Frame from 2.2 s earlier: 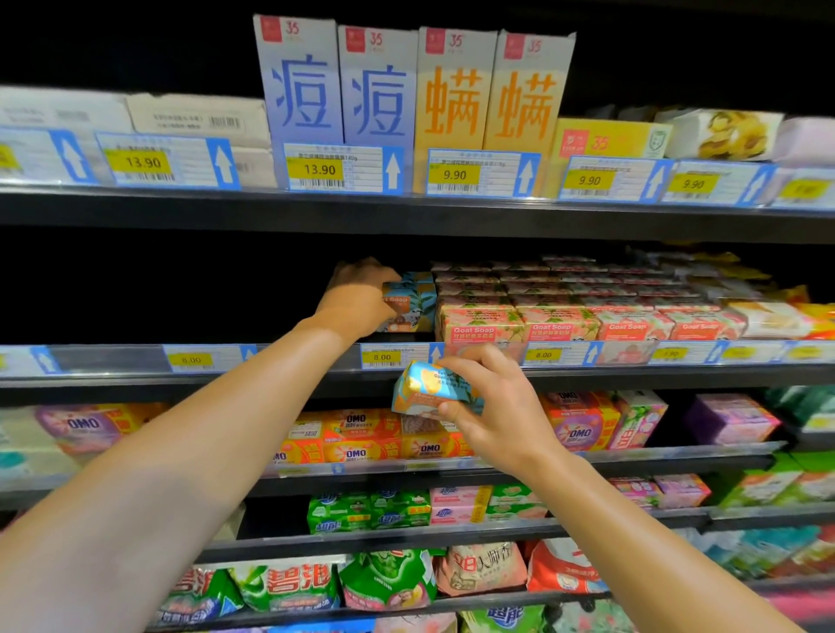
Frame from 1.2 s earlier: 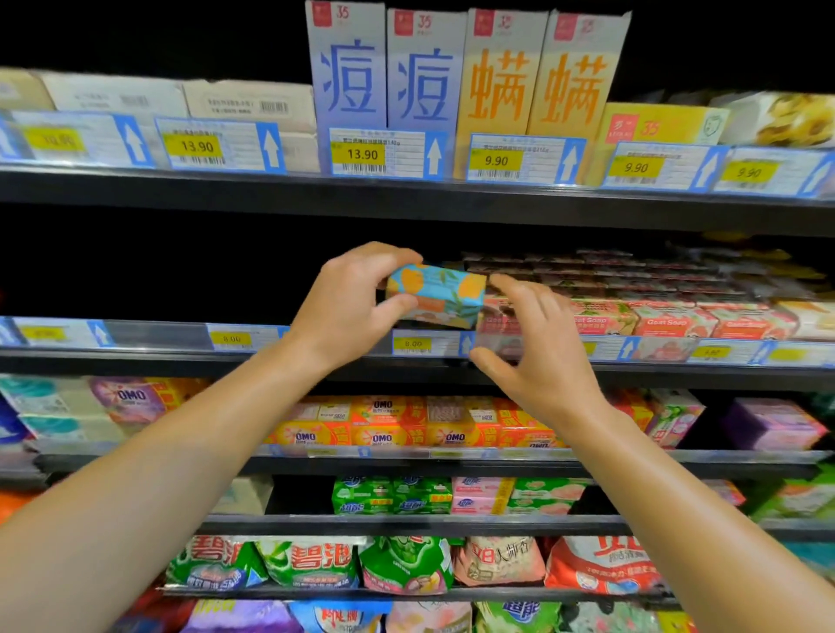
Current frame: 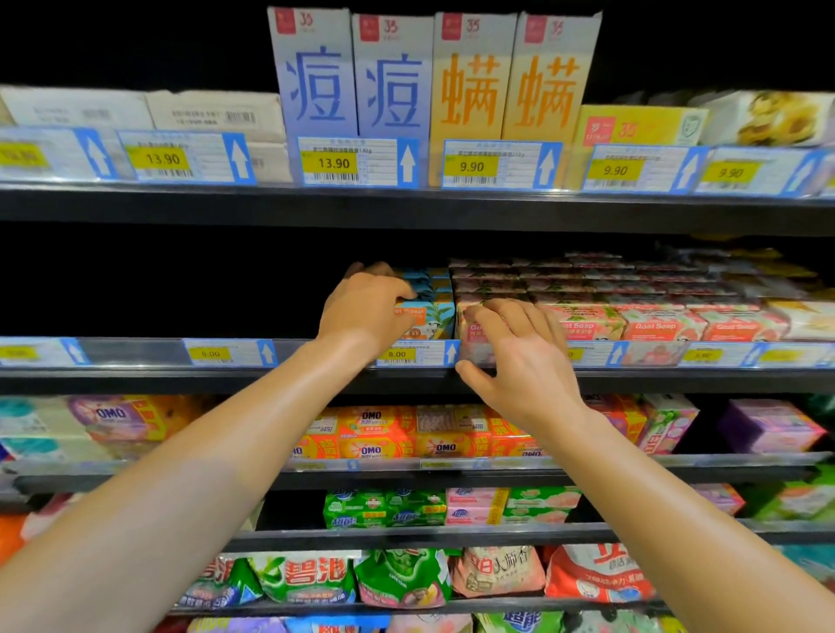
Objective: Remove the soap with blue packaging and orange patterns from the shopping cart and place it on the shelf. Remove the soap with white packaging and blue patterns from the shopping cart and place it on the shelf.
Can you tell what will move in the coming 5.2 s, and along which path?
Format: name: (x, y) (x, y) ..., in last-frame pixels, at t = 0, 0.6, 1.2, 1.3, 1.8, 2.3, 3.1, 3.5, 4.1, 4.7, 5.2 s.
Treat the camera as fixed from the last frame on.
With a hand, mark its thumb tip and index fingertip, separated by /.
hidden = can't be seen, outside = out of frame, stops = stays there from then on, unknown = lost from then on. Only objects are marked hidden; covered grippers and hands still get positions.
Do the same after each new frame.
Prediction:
left hand: (416, 303)/(411, 280) (415, 298)/(411, 274) (417, 298)/(411, 271) (416, 310)/(409, 278) (356, 448)/(359, 387) outside outside outside outside outside outside
right hand: (464, 359)/(476, 312) (465, 356)/(480, 313) (449, 372)/(472, 309) (444, 376)/(470, 313) (370, 502)/(408, 420) outside outside outside outside outside outside

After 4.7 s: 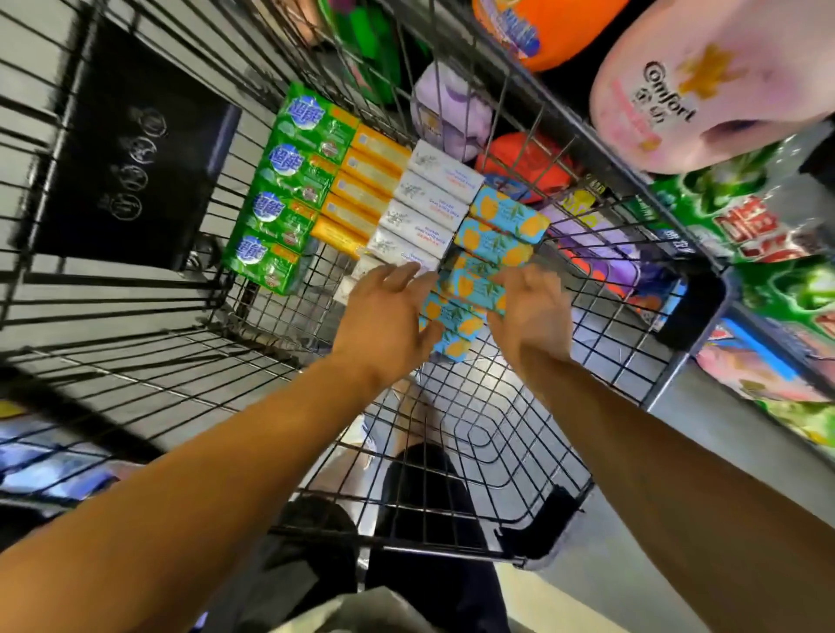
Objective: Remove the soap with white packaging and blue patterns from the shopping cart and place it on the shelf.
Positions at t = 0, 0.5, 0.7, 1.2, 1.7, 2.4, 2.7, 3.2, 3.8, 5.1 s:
blue soap box with orange pattern: (479, 286) (466, 328) (430, 310) (416, 306) (395, 448) hidden hidden hidden hidden hidden
blue soap box with orange pattern: (494, 244) (494, 244) (494, 244) (491, 251) (531, 378) hidden hidden hidden hidden hidden
left hand: (436, 325)/(426, 276) (458, 341)/(457, 295) (432, 320)/(420, 279) (412, 314)/(402, 279) (403, 490)/(383, 369) unknown
right hand: (496, 313)/(502, 276) (477, 333)/(476, 302) (497, 268)/(505, 251) (491, 272)/(517, 243) (527, 401)/(545, 363) unknown

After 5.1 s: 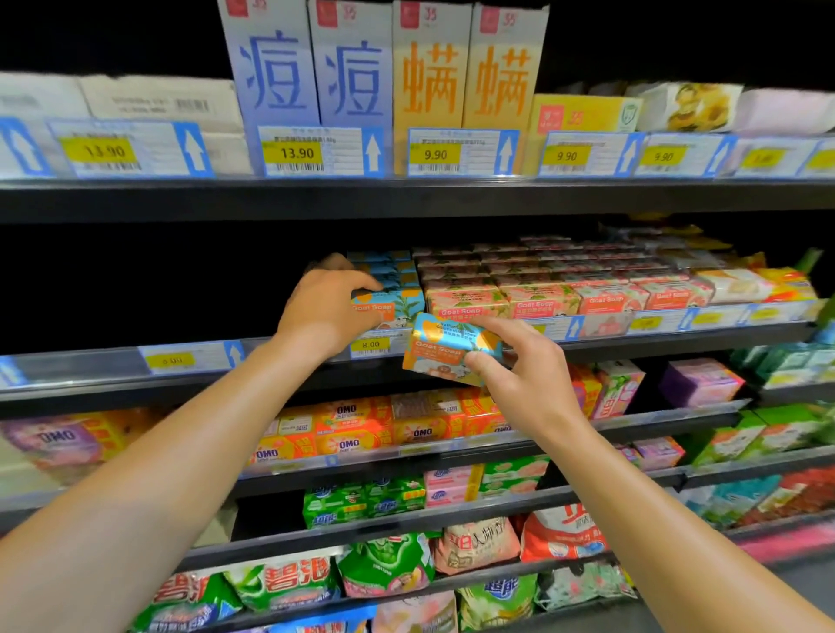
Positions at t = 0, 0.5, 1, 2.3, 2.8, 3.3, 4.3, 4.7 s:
blue soap box with orange pattern: (451, 350) (462, 349) (465, 349) (389, 306) (390, 311) (390, 310) (382, 308) (382, 308)
left hand: (383, 309)/(377, 280) (382, 302)/(376, 274) (382, 298)/(376, 271) (382, 309)/(374, 272) (385, 310)/(380, 285) (382, 303)/(378, 280) (353, 361)/(339, 314) outside
right hand: (469, 347)/(473, 311) (480, 347)/(482, 308) (481, 346)/(483, 309) (444, 337)/(466, 288) (438, 346)/(455, 302) (438, 346)/(455, 303) (403, 404)/(419, 343) outside/(259, 612)

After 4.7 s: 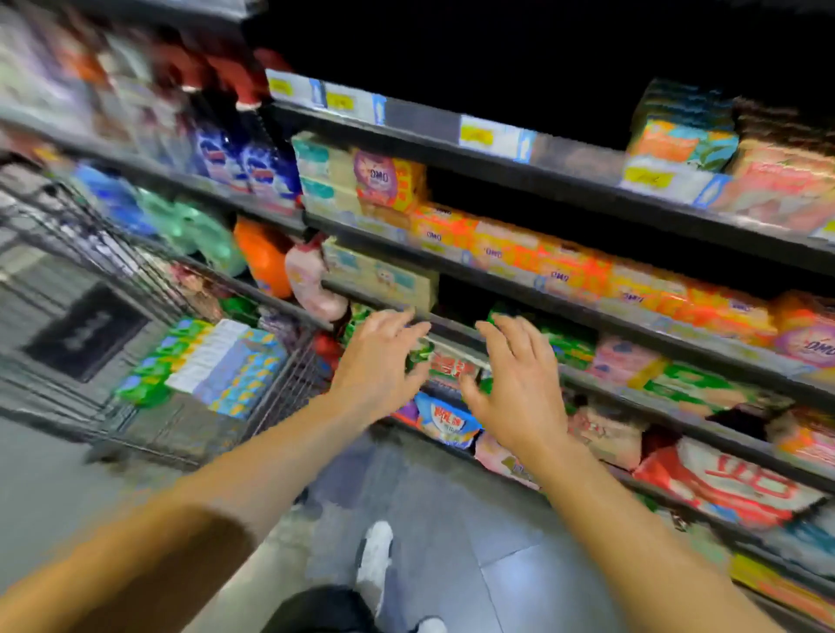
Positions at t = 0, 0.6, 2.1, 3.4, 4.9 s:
blue soap box with orange pattern: (231, 409) (231, 409) (228, 407) (174, 357) (712, 145)
blue soap box with orange pattern: (264, 341) (264, 341) (253, 337) (210, 326) (753, 311)
left hand: (426, 364)/(419, 333) (166, 417)/(172, 406) (228, 415)/(229, 407) (171, 362)/(176, 355) (718, 144)/(715, 100)
right hand: (463, 376)/(483, 330) (221, 397)/(245, 363) (258, 358)/(263, 333) (208, 334)/(228, 319) (771, 334)/(812, 281)

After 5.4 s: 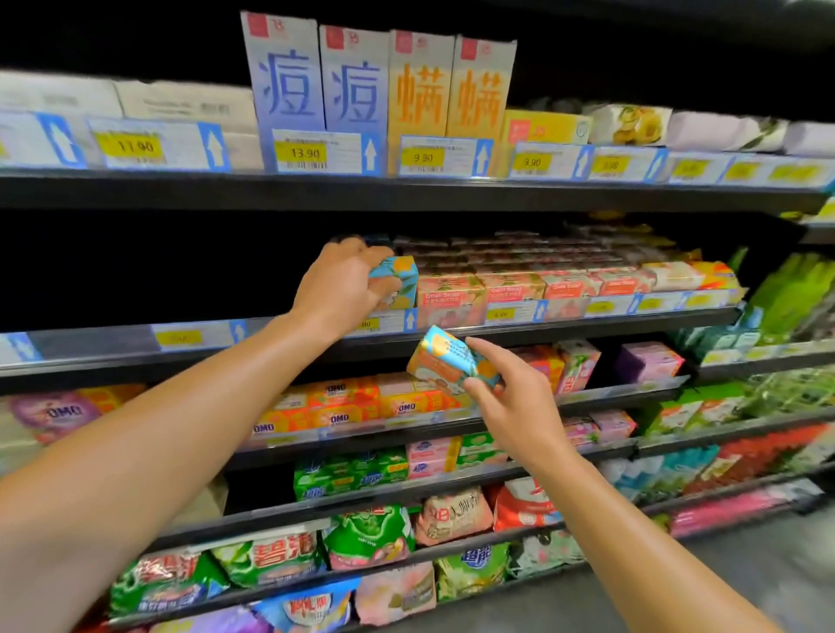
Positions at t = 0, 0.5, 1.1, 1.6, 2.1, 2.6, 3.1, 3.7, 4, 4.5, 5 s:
blue soap box with orange pattern: (390, 282) (390, 290) (380, 294) (383, 294) (377, 294) stops
blue soap box with orange pattern: (451, 364) (442, 375) (423, 376) (415, 381) (406, 380) (371, 352) (287, 283) (300, 279) (317, 275) (303, 278) (303, 278)
left hand: (395, 274)/(387, 247) (400, 290)/(389, 255) (384, 294)/(365, 256) (384, 296)/(363, 247) (361, 297)/(342, 256) (348, 334)/(344, 292) (264, 279)/(261, 245) (282, 277)/(285, 253) (302, 272)/(303, 246) (296, 319)/(282, 277) outside/(120, 576)
right hand: (467, 376)/(468, 334) (459, 384)/(456, 345) (439, 384)/(437, 346) (428, 386)/(425, 348) (420, 384)/(417, 348) (378, 351)/(375, 319) (341, 334)/(355, 294) (335, 358)/(352, 308) (330, 356)/(353, 301) (323, 384)/(350, 321) outside/(211, 551)

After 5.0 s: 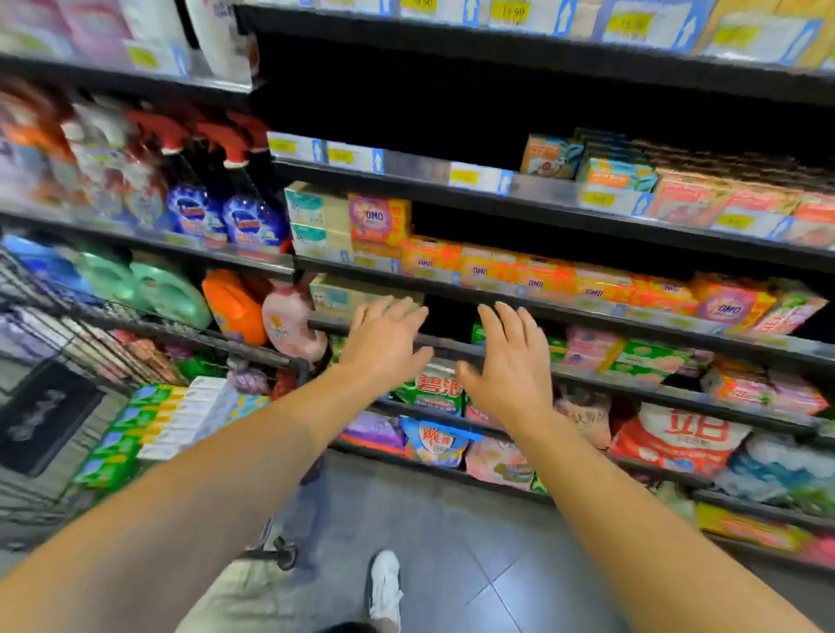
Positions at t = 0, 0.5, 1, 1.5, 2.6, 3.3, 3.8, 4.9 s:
blue soap box with orange pattern: hidden hidden (223, 454) (223, 454) (189, 467) (163, 468) (138, 409) (505, 258)
blue soap box with orange pattern: hidden hidden (226, 436) (226, 436) (227, 434) (214, 443) (195, 397) (654, 300)
left hand: (432, 343)/(425, 302) (205, 453)/(206, 412) (99, 476)/(111, 447) (156, 451)/(168, 438) (176, 448)/(182, 444) (141, 458)/(152, 440) (92, 415)/(104, 395) (494, 257)/(501, 215)
right hand: (458, 355)/(485, 301) (240, 457)/(261, 401) (161, 475)/(188, 429) (214, 475)/(232, 444) (226, 440)/(240, 431) (208, 445)/(229, 437) (194, 409)/(219, 387) (672, 320)/(692, 279)

